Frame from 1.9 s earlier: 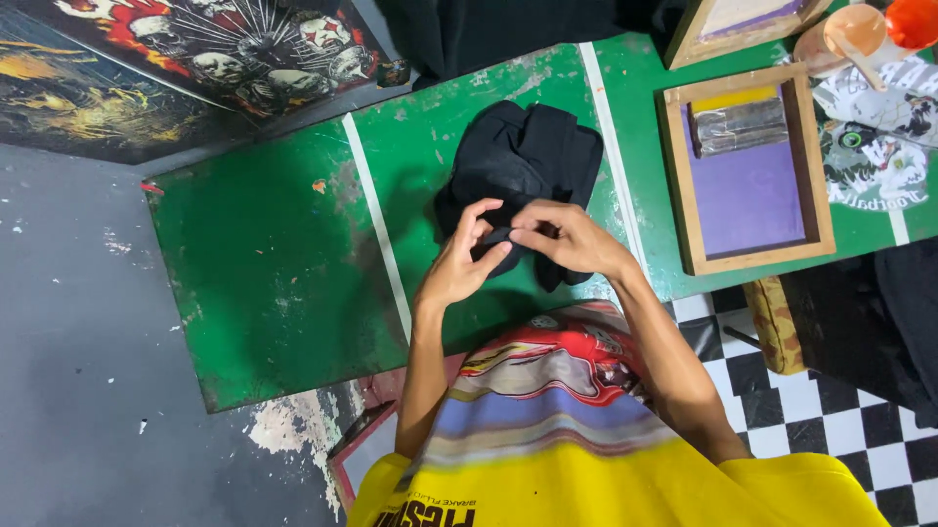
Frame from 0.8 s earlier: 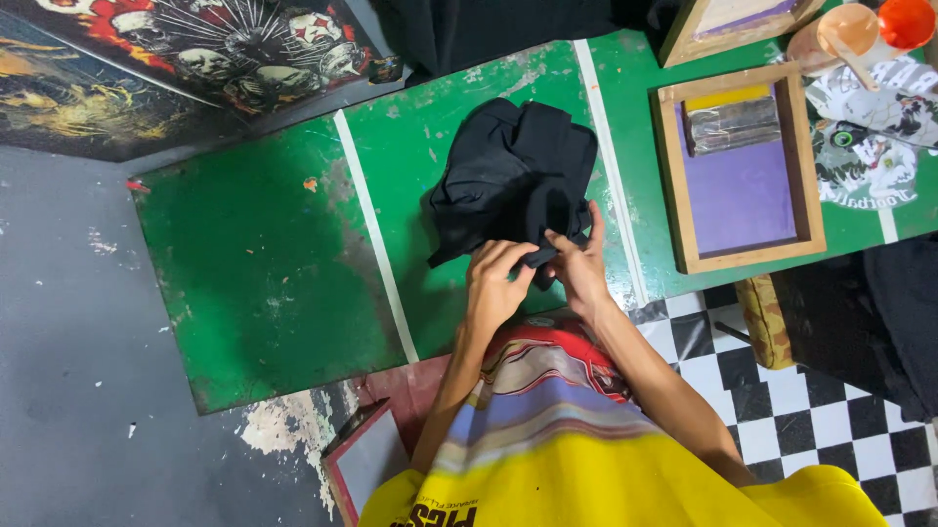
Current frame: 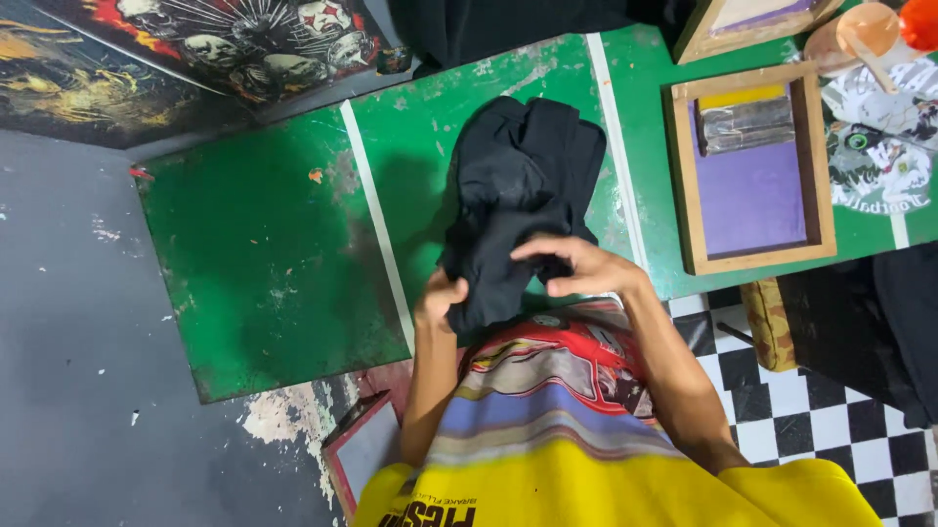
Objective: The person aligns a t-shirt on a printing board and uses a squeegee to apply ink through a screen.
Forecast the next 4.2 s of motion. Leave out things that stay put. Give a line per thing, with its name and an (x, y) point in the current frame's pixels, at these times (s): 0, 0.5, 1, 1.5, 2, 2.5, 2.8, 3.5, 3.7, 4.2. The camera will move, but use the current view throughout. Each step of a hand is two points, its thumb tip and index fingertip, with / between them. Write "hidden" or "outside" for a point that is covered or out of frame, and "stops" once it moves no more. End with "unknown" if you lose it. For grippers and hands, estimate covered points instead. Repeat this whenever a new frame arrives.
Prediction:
black t-shirt: (522, 202) (526, 189) (521, 187) (518, 182) (522, 187) (530, 198) (518, 195) (526, 173) stops
left hand: (463, 283)/(474, 253) (474, 234)/(481, 225) (486, 247)/(484, 226) (522, 243)/(508, 213) (477, 251)/(467, 220) (505, 281)/(500, 277) (446, 293)/(437, 280) (459, 257)/(472, 244) (482, 258)/(484, 241) (485, 272)/(482, 238)
right hand: (541, 286)/(522, 246) (559, 209)/(548, 191) (533, 232)/(534, 214) (532, 218)/(531, 197) (578, 220)/(576, 189) (612, 239)/(602, 235) (472, 300)/(454, 306) (609, 222)/(607, 225) (610, 217)/(581, 216) (575, 229)/(549, 237)

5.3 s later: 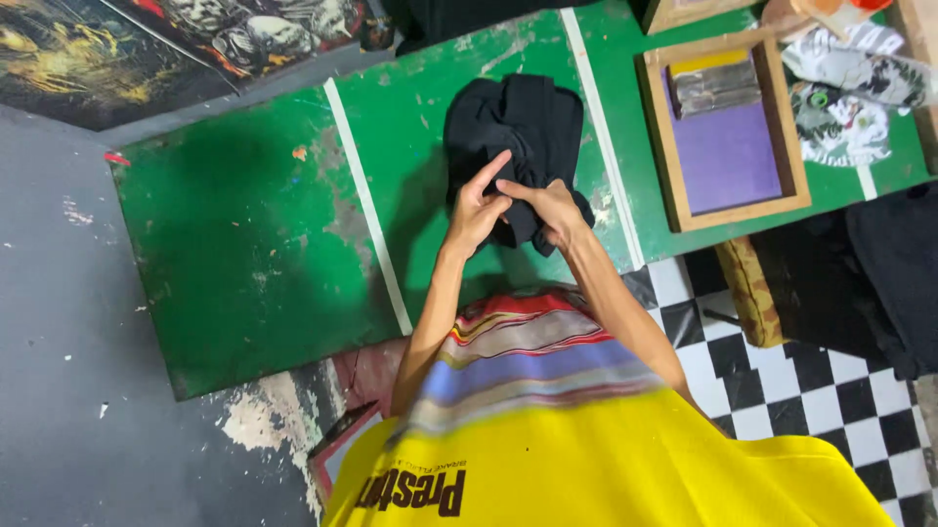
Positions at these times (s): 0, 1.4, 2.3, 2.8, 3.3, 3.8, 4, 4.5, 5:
black t-shirt: (516, 154) (516, 147) (518, 145) (522, 154) (510, 171) (545, 213) (550, 260) (528, 265) (497, 288)
left hand: (509, 201)/(509, 153) (488, 208)/(484, 177) (490, 211)/(465, 175) (473, 215)/(458, 175) (443, 239)/(406, 201) (499, 215)/(464, 182) (522, 231)/(513, 210) (478, 249)/(473, 242) (422, 313)/(416, 307)
right hand: (506, 186)/(521, 203) (505, 207)/(524, 220) (514, 216)/(529, 204) (521, 219)/(542, 225) (572, 214)/(566, 210) (530, 282)/(558, 255) (543, 273)/(567, 278) (534, 265)/(536, 253) (584, 300)/(578, 283)

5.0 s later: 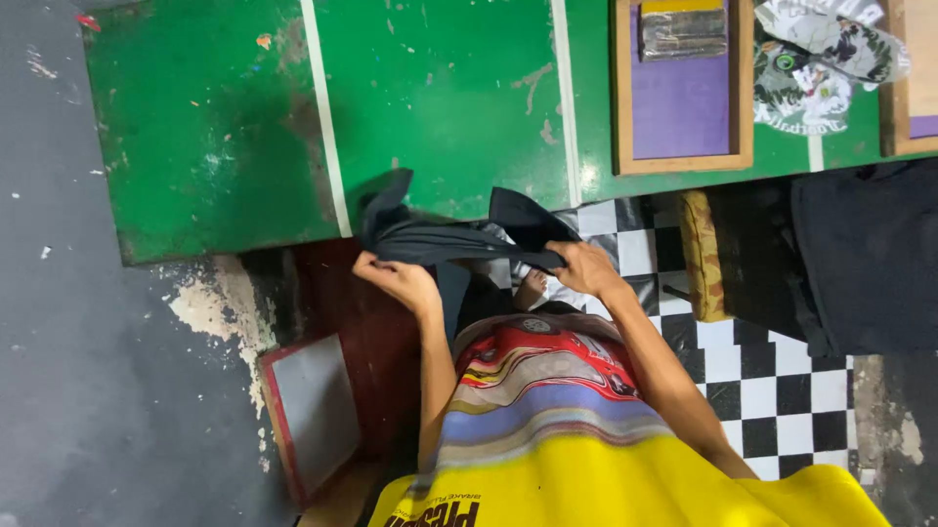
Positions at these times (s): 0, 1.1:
black t-shirt: (466, 246) (506, 234)
right hand: (552, 272)/(549, 254) (650, 176)/(661, 154)

